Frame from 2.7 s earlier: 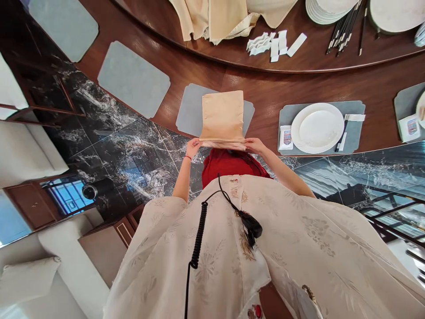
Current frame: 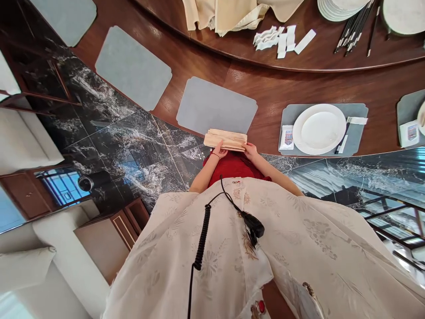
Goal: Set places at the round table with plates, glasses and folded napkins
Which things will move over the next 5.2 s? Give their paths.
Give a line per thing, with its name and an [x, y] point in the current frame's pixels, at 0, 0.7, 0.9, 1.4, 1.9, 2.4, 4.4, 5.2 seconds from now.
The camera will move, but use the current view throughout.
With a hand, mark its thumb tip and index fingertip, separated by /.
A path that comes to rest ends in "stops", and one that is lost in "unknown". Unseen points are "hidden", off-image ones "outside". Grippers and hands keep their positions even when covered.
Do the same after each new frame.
beige cloth napkin: [226, 140] [263, 154] [267, 158] [263, 151] [251, 140] [248, 141] [269, 150] [315, 129]
left hand: [223, 138]/[222, 142] [254, 144]/[259, 149] [263, 154]/[265, 150] [260, 142]/[259, 137] [252, 135]/[251, 131] [252, 142]/[247, 145] [268, 155]/[281, 145] [314, 129]/[320, 128]

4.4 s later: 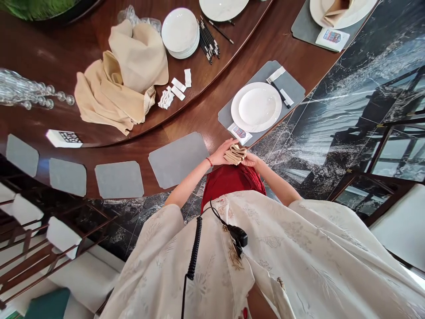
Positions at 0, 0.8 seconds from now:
beige cloth napkin: [235, 154] [255, 108]
left hand: [233, 162]/[237, 145] [253, 109]/[258, 103]
right hand: [235, 151]/[235, 153] [256, 112]/[255, 110]

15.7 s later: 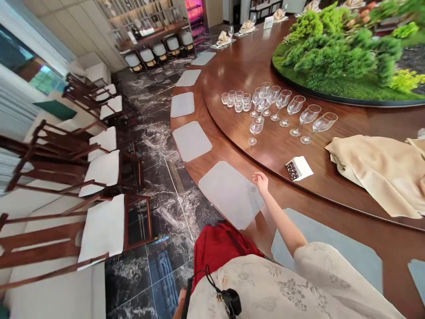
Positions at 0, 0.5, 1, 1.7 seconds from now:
right hand: [257, 174]/[255, 175] [260, 165]/[268, 164] [266, 177]/[269, 171] [265, 172]/[270, 163]

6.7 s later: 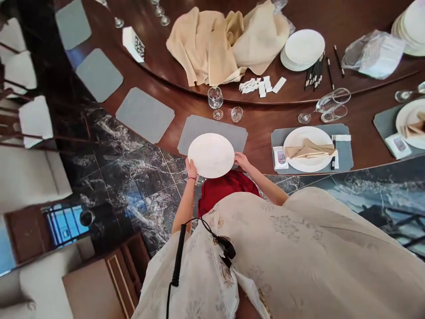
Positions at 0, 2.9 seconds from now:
large white plate: [211, 155] [210, 146]
left hand: [191, 155]/[191, 153] [208, 110]/[208, 105]
right hand: [231, 158]/[233, 154] [248, 114]/[255, 115]

